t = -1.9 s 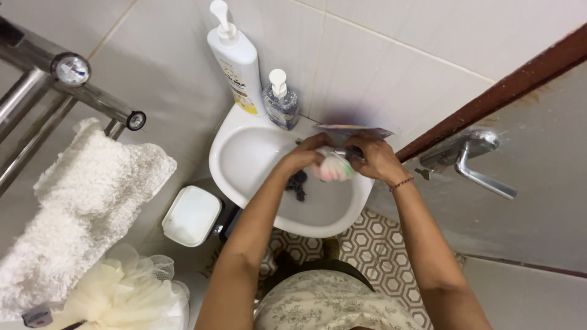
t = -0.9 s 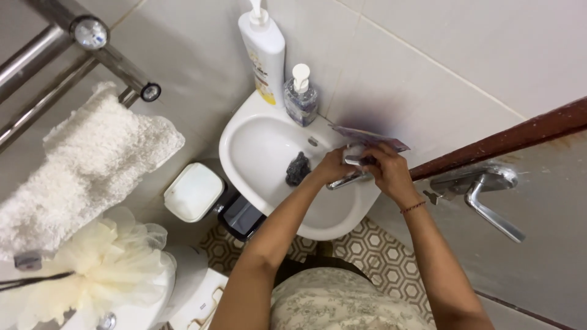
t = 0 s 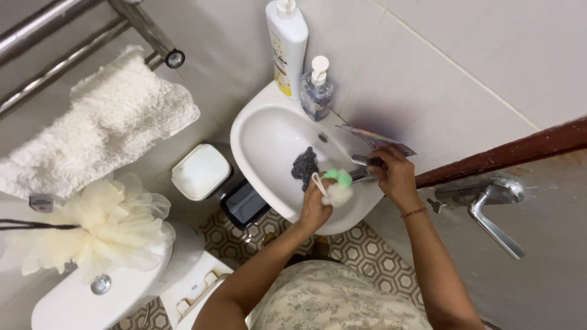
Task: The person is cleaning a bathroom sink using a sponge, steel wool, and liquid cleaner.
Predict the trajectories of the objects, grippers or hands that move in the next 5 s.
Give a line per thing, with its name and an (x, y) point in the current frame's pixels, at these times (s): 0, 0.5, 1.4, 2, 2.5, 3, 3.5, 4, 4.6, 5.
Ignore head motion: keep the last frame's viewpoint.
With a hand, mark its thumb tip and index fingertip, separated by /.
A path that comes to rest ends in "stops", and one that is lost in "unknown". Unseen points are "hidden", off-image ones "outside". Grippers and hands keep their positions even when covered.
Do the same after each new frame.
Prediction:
pink, green and white mesh sponge: (337, 188) (325, 186) (320, 152) (354, 190) (346, 185) (327, 172) (338, 180) (352, 185) (327, 198) (334, 185)
left hand: (339, 194)/(339, 177) (335, 185)/(328, 179) (330, 149)/(323, 143) (344, 177)/(350, 173) (345, 178)/(346, 170) (329, 176)/(329, 169) (328, 170)/(342, 167) (345, 180)/(355, 176) (331, 193)/(330, 192) (329, 169)/(331, 175)

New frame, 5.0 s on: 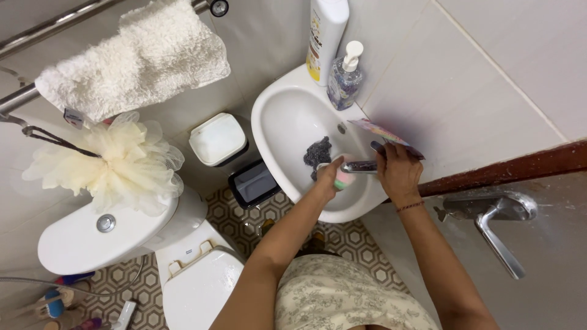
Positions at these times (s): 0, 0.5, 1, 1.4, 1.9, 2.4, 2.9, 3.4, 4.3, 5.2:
pink, green and white mesh sponge: (344, 174) (342, 177) (342, 181) (341, 177) (338, 170) (344, 186) (339, 176) (342, 193) hidden hidden
chrome faucet lever: (380, 149) (385, 150) (395, 172) stops
left hand: (342, 157)/(343, 165) (335, 164)/(339, 160) (337, 161)/(340, 161) (334, 163)/(335, 161) (335, 158)/(345, 162) (338, 168)/(339, 168) (340, 162)/(345, 170) (345, 169)/(345, 171) (349, 169)/(346, 171) (337, 163)/(333, 172)
right hand: (379, 154)/(385, 147) (383, 154)/(391, 146) (367, 180)/(376, 168) (344, 187)/(357, 172) (336, 168)/(342, 158) (349, 171)/(349, 169) (339, 170)/(342, 168) (347, 175)/(346, 170) (347, 172)/(349, 170) (343, 165)/(346, 164)

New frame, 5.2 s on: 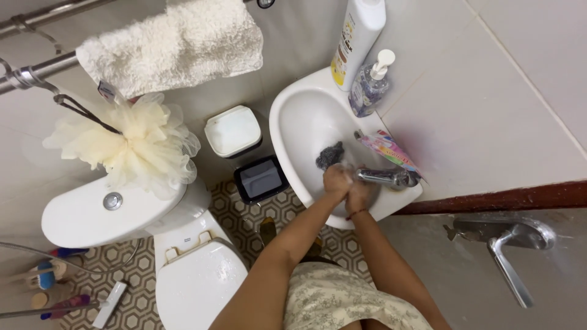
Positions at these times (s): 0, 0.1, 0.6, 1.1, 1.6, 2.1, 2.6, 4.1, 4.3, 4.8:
pink, green and white mesh sponge: hidden hidden (344, 187) (342, 187) (340, 188) (283, 190) (87, 192) (87, 108) (80, 120) (63, 124)
left hand: (349, 163)/(344, 172) (352, 166)/(350, 169) (343, 171)/(340, 162) (355, 177)/(348, 181) (334, 164)/(331, 170) (252, 191)/(250, 185) (14, 188)/(12, 186) (16, 85)/(0, 77) outside (210, 160)/(203, 158)
right hand: (355, 166)/(358, 165) (357, 167)/(357, 167) (356, 167)/(352, 162) (352, 176)/(346, 174) (346, 170)/(339, 169) (282, 170)/(277, 169) (84, 181)/(81, 167) (280, 191)/(281, 172) (304, 188)/(305, 177) (350, 178)/(348, 177)

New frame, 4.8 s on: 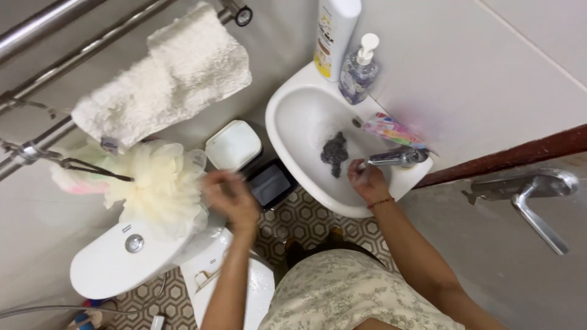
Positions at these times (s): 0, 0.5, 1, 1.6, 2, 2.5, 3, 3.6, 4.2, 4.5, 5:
dark steel wool scrubber: (335, 152) (335, 152) (335, 152) (335, 152) (335, 152) (335, 152) (335, 152) (335, 152) (335, 152) (335, 152) (322, 148)
pink and blue cleaner pouch: (396, 131) (396, 131) (396, 131) (415, 114) (431, 89) (416, 79) (415, 82) (412, 87) (393, 71) (370, 70) (349, 81)
left hand: (231, 176)/(224, 176) (361, 161)/(364, 160) (367, 152)/(365, 149) (395, 99)/(387, 96) (408, 72)/(397, 74) (392, 65)/(382, 68) (390, 66)/(381, 68) (387, 71)/(379, 72) (364, 59)/(359, 60) (341, 60)/(337, 60) (320, 68)/(317, 68)
right hand: (363, 162)/(362, 161) (381, 162)/(374, 160) (371, 168)/(384, 153) (376, 167)/(370, 161) (407, 132)/(405, 122) (376, 165)/(370, 161) (422, 153)/(409, 149) (407, 136)/(412, 125) (368, 162)/(364, 158) (367, 164)/(365, 160) (313, 163)/(322, 140)

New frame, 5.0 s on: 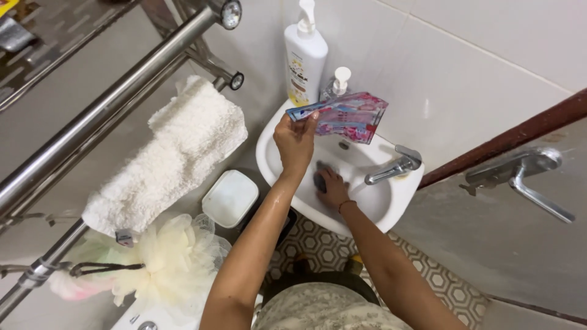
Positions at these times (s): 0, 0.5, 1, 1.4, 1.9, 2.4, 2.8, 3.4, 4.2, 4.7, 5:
dark steel wool scrubber: (322, 179) (352, 182) (376, 191) (399, 174) (419, 190) (428, 164) (421, 164) (424, 163) (426, 160) (423, 174) (420, 171)
pink and blue cleaner pouch: (344, 116) (341, 113) (370, 114) (368, 114) (382, 111) (388, 113) (391, 114) (386, 117) (403, 120) (400, 115) (400, 115)
left hand: (315, 112)/(311, 111) (315, 112)/(311, 114) (345, 111)/(339, 112) (343, 110)/(338, 112) (358, 108)/(350, 111) (365, 108)/(358, 113) (367, 110)/(363, 113) (365, 113)/(361, 114) (382, 109)/(376, 111) (377, 105)/(374, 107) (378, 105)/(375, 107)
right hand: (317, 195)/(318, 170) (363, 176)/(352, 171) (363, 193)/(376, 187) (384, 174)/(415, 147) (415, 189)/(428, 182) (413, 173)/(423, 163) (405, 184)/(416, 168) (410, 186)/(423, 170) (415, 179)/(419, 165) (414, 182)/(418, 171) (411, 185)/(415, 172)

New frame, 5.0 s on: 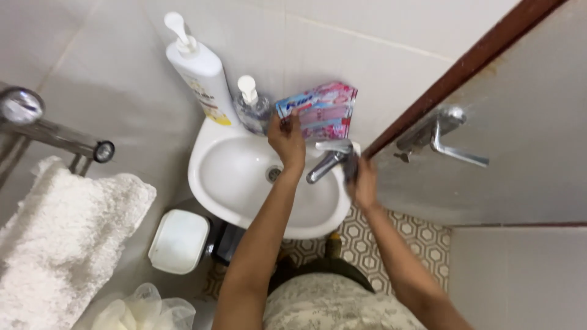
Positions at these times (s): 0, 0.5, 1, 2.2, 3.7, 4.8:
dark steel wool scrubber: (350, 169) (346, 187) (342, 175) (338, 192) (318, 225) (319, 223)
pink and blue cleaner pouch: (320, 111) (324, 112) (314, 113) (297, 128) (340, 117) (354, 130)
left hand: (294, 108)/(293, 111) (297, 108)/(297, 114) (289, 114)/(289, 120) (268, 132)/(272, 137) (318, 137)/(304, 124) (305, 168)/(300, 136)
right hand: (354, 170)/(354, 157) (347, 195)/(344, 173) (345, 187)/(339, 169) (340, 203)/(335, 193) (323, 231)/(317, 222) (323, 231)/(317, 221)

